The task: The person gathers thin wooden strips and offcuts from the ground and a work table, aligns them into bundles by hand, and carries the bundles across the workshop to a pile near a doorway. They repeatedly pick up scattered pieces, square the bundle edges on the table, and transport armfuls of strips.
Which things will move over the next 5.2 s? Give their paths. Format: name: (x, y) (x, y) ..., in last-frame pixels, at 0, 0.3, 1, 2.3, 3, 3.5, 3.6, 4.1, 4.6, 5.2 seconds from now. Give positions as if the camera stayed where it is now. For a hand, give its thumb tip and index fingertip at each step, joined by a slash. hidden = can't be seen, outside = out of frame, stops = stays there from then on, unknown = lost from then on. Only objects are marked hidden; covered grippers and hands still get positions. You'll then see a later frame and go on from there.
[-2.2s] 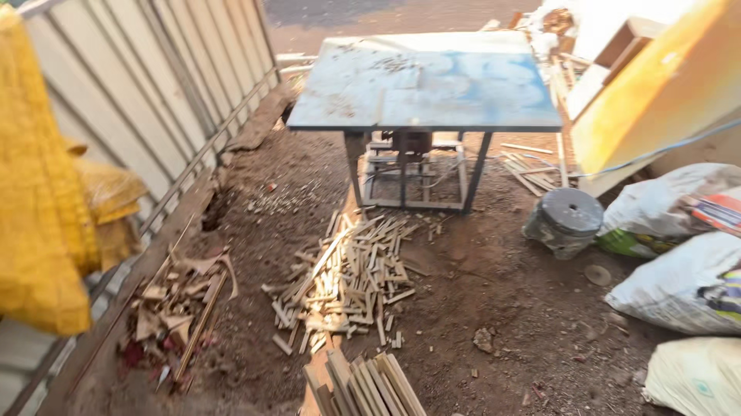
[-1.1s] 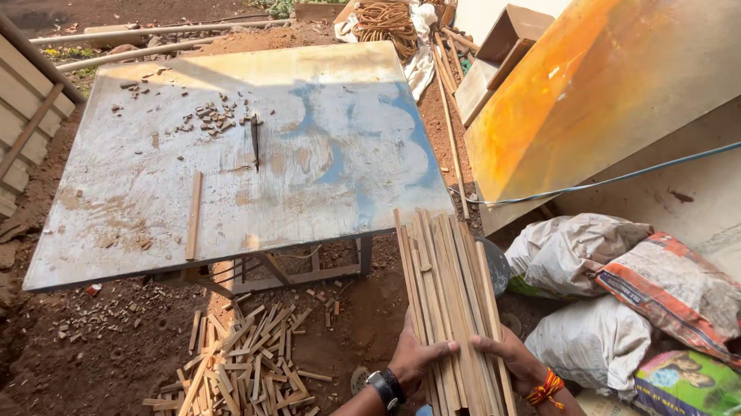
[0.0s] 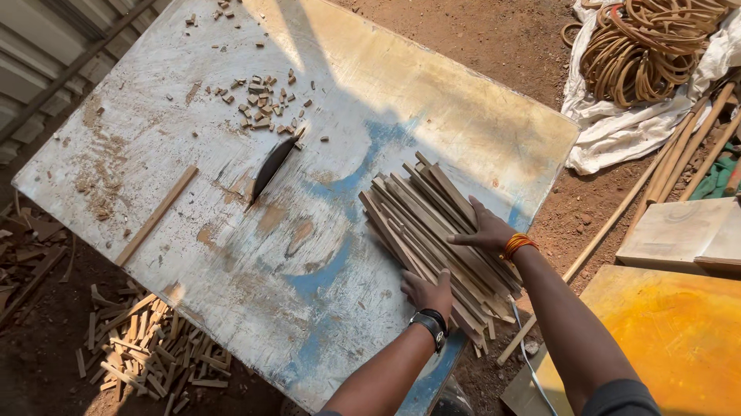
large bundle of long wooden strips: (440, 246) (439, 247) (428, 257) (427, 265) stops
small bundle of wooden strips: hidden hidden hidden (330, 324) (327, 330) (320, 329) (320, 329) (323, 334) (328, 336) (322, 337)
left hand: (446, 273)/(400, 272) (451, 284)/(406, 286) (397, 321)/(383, 299) (319, 330)/(300, 316) (318, 334)/(285, 317) (326, 340)/(275, 315) (328, 339)/(274, 314) (321, 340)/(282, 322) (322, 341)/(277, 321) (324, 341)/(275, 323)
right hand: (449, 245)/(468, 198) (457, 249)/(468, 225) (425, 305)/(446, 265) (331, 326)/(345, 306) (331, 322)/(348, 318) (340, 317)/(351, 302) (341, 317)/(353, 301) (328, 325)/(344, 310) (333, 323)/(349, 310) (336, 313)/(344, 291)

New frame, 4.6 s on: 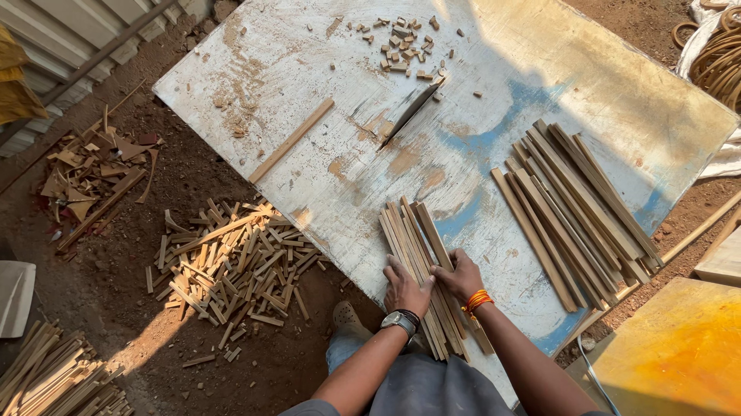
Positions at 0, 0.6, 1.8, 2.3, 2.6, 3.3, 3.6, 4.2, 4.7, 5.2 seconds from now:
small bundle of wooden strips: (431, 277) (425, 277) (427, 278) (425, 279) (401, 267) (407, 274) (415, 280) (418, 279) (433, 243) (449, 212)
left hand: (432, 278)/(385, 254) (432, 279)/(383, 255) (428, 279)/(387, 253) (416, 278)/(388, 250) (358, 250)/(351, 234) (345, 244)/(353, 203) (350, 247)/(361, 203) (353, 241)/(364, 197) (289, 181)/(279, 154) (294, 191)/(283, 160)
right hand: (432, 267)/(446, 259) (439, 257)/(449, 238) (441, 249)/(443, 246) (421, 293)/(447, 247) (399, 296)/(409, 242) (388, 305)/(425, 262) (399, 307)/(433, 268) (403, 303)/(435, 266) (415, 264)/(444, 227) (432, 234)/(461, 198)

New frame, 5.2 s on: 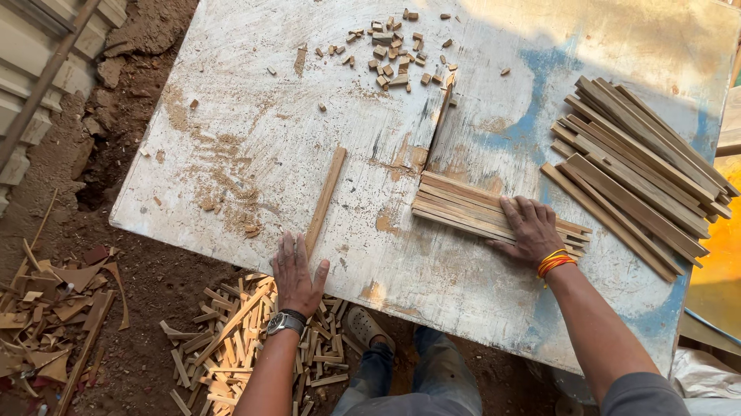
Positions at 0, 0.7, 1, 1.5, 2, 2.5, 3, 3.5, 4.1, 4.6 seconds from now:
small bundle of wooden strips: (498, 216) (501, 209) (504, 199) (506, 192) (508, 182) (513, 174) (440, 257) (405, 252) (417, 201) (422, 184)
left hand: (327, 262)/(298, 233) (328, 270)/(295, 239) (327, 272)/(293, 239) (327, 273)/(291, 240) (327, 274)/(289, 242) (325, 272)/(287, 240) (357, 269)/(323, 221) (337, 275)/(346, 209) (352, 223)/(362, 158) (357, 204)/(368, 142)
right hand: (489, 245)/(505, 197) (493, 238)/(507, 189) (496, 230)/(509, 180) (500, 223)/(511, 173) (501, 215)/(513, 166) (501, 203)/(518, 156) (428, 282)/(440, 234) (415, 290)/(438, 235) (455, 243)/(477, 190) (460, 225)/(481, 174)

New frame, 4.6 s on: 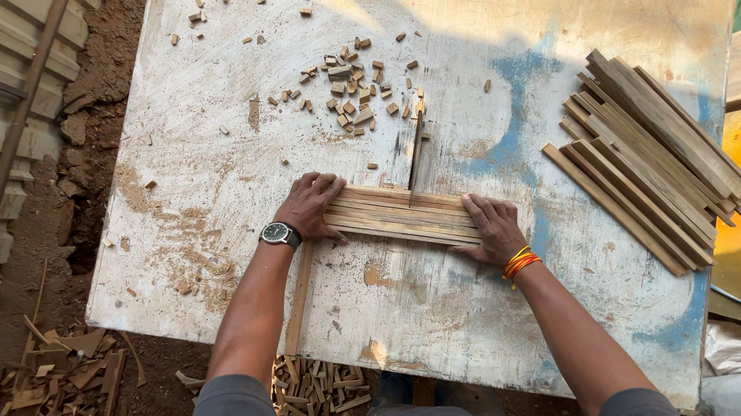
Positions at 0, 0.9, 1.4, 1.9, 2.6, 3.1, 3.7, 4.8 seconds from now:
small bundle of wooden strips: (405, 216) (456, 184) (419, 304) (360, 285) (361, 217) (361, 201) (365, 189) outside
bundle of short cut wooden strips: hidden (364, 171) (229, 216) (223, 218) stops
left hand: (341, 248)/(342, 180) (347, 210)/(335, 142) (280, 240)/(208, 219) (338, 331)/(335, 253) (344, 260)/(346, 191) (346, 244)/(348, 174) (350, 228)/(352, 161) outside
right hand: (452, 253)/(466, 197) (456, 219)/(470, 162) (425, 334)/(433, 281) (376, 333)/(400, 274) (519, 388)/(532, 348) (518, 392)/(531, 351) (521, 391)/(534, 351) outside

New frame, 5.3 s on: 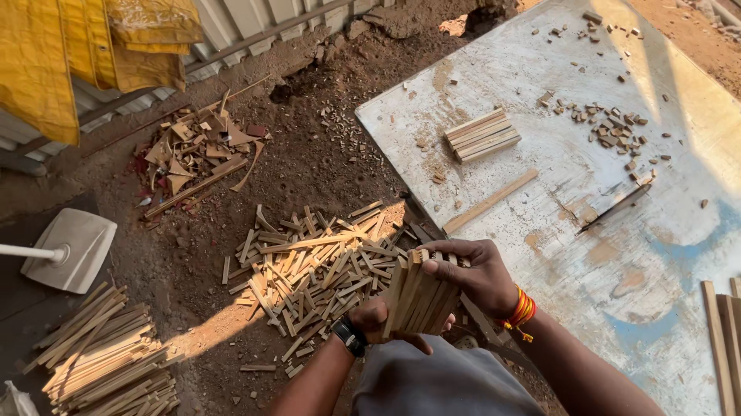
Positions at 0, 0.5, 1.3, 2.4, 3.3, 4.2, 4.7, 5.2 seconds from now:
large bundle of long wooden strips: (726, 341) (726, 341) (726, 341) outside outside stops
small bundle of wooden strips: (420, 295) (347, 262) (412, 269) (503, 157) stops
small bundle of uneven wooden strips: hidden hidden hidden hidden (656, 349) (639, 371) (599, 350) (588, 361)
left hand: (378, 310)/(437, 289) (296, 290)/(269, 286) (424, 315)/(420, 289) (534, 348)/(531, 335) (653, 393)/(618, 364) (636, 405)/(607, 341) (610, 392)/(586, 335) (600, 390)/(579, 377)
right hand: (429, 265)/(421, 254) (333, 253)/(321, 233) (413, 229)/(404, 224) (719, 400)/outside (658, 380)/(684, 374) (646, 390)/(640, 378) outside (602, 396)/(603, 386)

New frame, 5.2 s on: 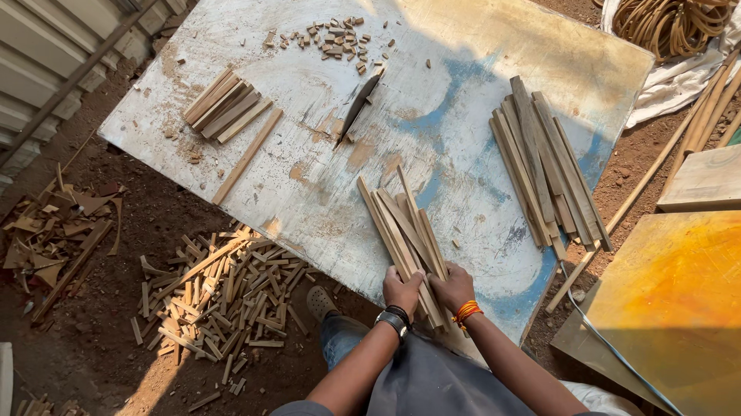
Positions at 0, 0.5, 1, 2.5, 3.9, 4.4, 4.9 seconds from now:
left hand: (421, 272)/(409, 269) (405, 274)/(385, 268) (407, 273)/(389, 263) (415, 277)/(388, 261) (418, 270)/(393, 254) (420, 274)/(392, 253) (432, 264)/(383, 237)
right hand: (432, 275)/(436, 266) (419, 277)/(445, 264) (424, 274)/(443, 257) (420, 275)/(439, 259) (426, 265)/(432, 254) (426, 264)/(438, 252) (435, 262)/(449, 250)

